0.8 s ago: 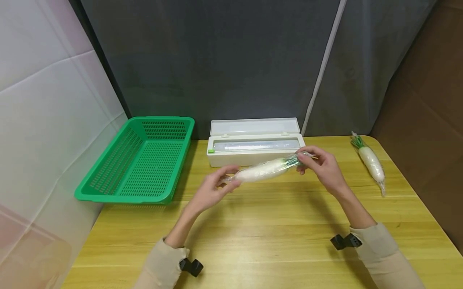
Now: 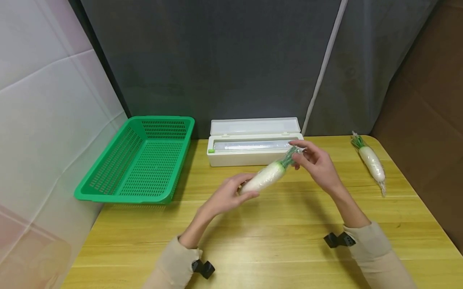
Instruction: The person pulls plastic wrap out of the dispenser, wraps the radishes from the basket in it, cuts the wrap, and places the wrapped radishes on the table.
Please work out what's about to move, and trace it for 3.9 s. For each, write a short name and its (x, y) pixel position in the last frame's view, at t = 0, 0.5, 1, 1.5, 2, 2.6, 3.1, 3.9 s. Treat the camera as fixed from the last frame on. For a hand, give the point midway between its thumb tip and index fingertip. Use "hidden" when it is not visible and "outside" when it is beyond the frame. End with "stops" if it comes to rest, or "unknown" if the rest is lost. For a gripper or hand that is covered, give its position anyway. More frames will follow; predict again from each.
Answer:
plastic-wrapped white radish: (266, 175) (269, 162) (271, 157) (273, 155) (277, 152) (286, 149) (301, 144) (326, 146)
left hand: (249, 185) (250, 177) (256, 171) (260, 170) (259, 167) (249, 165) (235, 160) (215, 157)
right hand: (281, 150) (277, 148) (261, 162) (263, 159) (267, 155) (276, 151) (291, 145) (314, 141)

